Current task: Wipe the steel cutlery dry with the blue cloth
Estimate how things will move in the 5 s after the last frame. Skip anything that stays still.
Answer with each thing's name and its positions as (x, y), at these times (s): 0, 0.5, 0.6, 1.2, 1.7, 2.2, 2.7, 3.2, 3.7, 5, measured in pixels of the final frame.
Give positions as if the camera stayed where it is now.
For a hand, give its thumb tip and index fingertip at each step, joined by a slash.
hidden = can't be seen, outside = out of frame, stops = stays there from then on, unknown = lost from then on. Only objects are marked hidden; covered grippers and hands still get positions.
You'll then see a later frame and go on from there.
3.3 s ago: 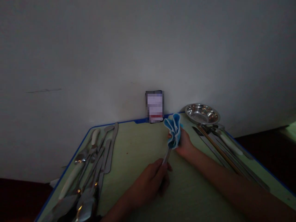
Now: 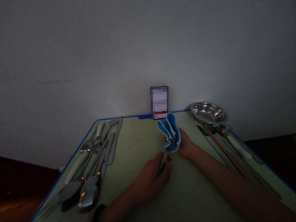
blue cloth: (170, 132) (175, 128) (175, 128) (175, 127) (172, 126) (164, 132) (179, 129) (180, 126) (180, 128) hidden
steel table knife: (165, 157) (168, 152) (169, 151) (167, 151) (167, 150) (162, 154) (168, 147) (166, 146) (168, 149) (165, 150)
left hand: (171, 164)/(172, 161) (170, 161)/(171, 168) (169, 161)/(171, 169) (169, 159)/(170, 168) (168, 157)/(169, 167) (169, 156)/(168, 162) (167, 158)/(170, 158) (160, 148)/(168, 153) (167, 159)/(169, 154) (164, 153)/(169, 158)
right hand: (169, 122)/(168, 131) (175, 120)/(173, 127) unknown

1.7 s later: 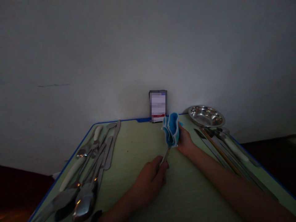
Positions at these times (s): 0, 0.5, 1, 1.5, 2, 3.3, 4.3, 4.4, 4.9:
blue cloth: (171, 129) (163, 136) (178, 132) (179, 130) (179, 131) hidden (164, 134) (165, 135) (172, 128)
steel table knife: (166, 154) (161, 158) (167, 151) (165, 149) (167, 153) (164, 154) (160, 152) (161, 153) (167, 150)
left hand: (167, 161)/(168, 171) (168, 160)/(167, 167) (166, 162)/(169, 163) (159, 152)/(167, 158) (167, 163)/(168, 158) (164, 157)/(168, 162) (164, 155)/(164, 165) (165, 157)/(164, 166) (167, 162)/(164, 173)
right hand: (174, 123)/(170, 124) (169, 125)/(165, 127) (178, 119)/(177, 128) (178, 120)/(180, 129) (178, 119)/(178, 130) unknown

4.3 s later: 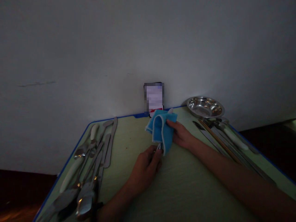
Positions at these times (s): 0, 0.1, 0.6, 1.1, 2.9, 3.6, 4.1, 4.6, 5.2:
blue cloth: (162, 129) (163, 130) (170, 122) (168, 126) (175, 121) (165, 126) (173, 122) (169, 125) (164, 128)
steel table knife: (159, 147) (159, 148) (166, 145) (164, 145) (170, 146) (163, 148) (174, 149) (172, 148) (165, 150)
left hand: (163, 150)/(163, 160) (164, 152)/(163, 161) (166, 157)/(164, 168) (165, 154)/(165, 163) (170, 163)/(164, 173) (167, 158)/(164, 164) (179, 182)/(169, 172) (172, 167)/(169, 171) (166, 159)/(161, 166)
right hand: (167, 119)/(163, 120) (167, 119)/(163, 119) (179, 112)/(166, 113) (172, 120)/(167, 119) (179, 112)/(175, 117) (171, 117)/(167, 121) (175, 115)/(173, 118) unknown

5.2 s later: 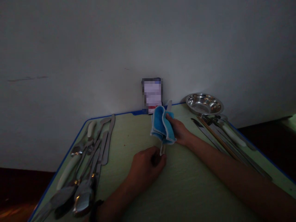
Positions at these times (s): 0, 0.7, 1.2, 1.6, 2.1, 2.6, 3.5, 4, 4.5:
blue cloth: (162, 125) (168, 121) (167, 119) (168, 121) (167, 121) (167, 121) (167, 142) (167, 159) (168, 159)
steel table knife: (163, 147) (167, 145) (162, 141) (169, 144) (170, 145) (170, 146) (153, 140) (143, 136) (139, 134)
left hand: (164, 156)/(159, 163) (163, 166)/(162, 170) (160, 158)/(164, 157) (171, 166)/(170, 162) (172, 167)/(174, 174) (170, 165)/(175, 172) (152, 144)/(153, 154) (144, 135)/(148, 133) (119, 123)/(127, 121)

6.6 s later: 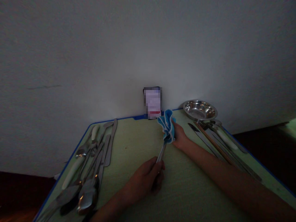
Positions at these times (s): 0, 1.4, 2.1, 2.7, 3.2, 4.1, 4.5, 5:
blue cloth: (167, 126) (157, 132) (168, 124) (164, 127) (166, 129) (161, 127) (162, 128) (160, 130)
steel table knife: (163, 149) (154, 150) (159, 148) (159, 149) (159, 148) (158, 148) (157, 146) (154, 146)
left hand: (164, 162)/(164, 171) (156, 152)/(159, 155) (156, 152)/(164, 154) (159, 157)/(161, 162) (157, 154)/(164, 159) (157, 153)/(160, 158) (155, 150)/(155, 159) (155, 150)/(147, 163)
right hand: (170, 118)/(167, 123) (161, 124)/(156, 128) (170, 117)/(165, 117) (166, 119)/(160, 122) stops

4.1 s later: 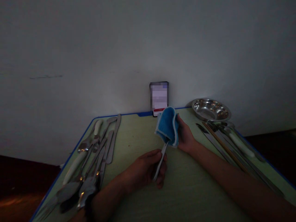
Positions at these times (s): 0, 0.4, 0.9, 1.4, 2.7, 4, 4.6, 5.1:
blue cloth: (167, 126) (168, 128) (166, 129) (165, 130) (161, 137) (165, 133) (168, 128) (173, 123)
steel table knife: (164, 149) (163, 147) (160, 146) (160, 148) (156, 157) (158, 158) (163, 148) (165, 146)
left hand: (162, 154)/(165, 160) (160, 151)/(161, 161) (161, 152)/(152, 165) (163, 152)/(155, 167) (158, 147)/(157, 161) (165, 154)/(162, 162) (167, 155)/(162, 165) (167, 157)/(161, 168)
right hand: (175, 116)/(164, 119) (176, 116)/(165, 118) (175, 116)/(166, 119) (172, 118)/(163, 121) (167, 122)/(161, 126) (170, 120)/(166, 124) (175, 118)/(171, 120) (181, 114)/(176, 115)

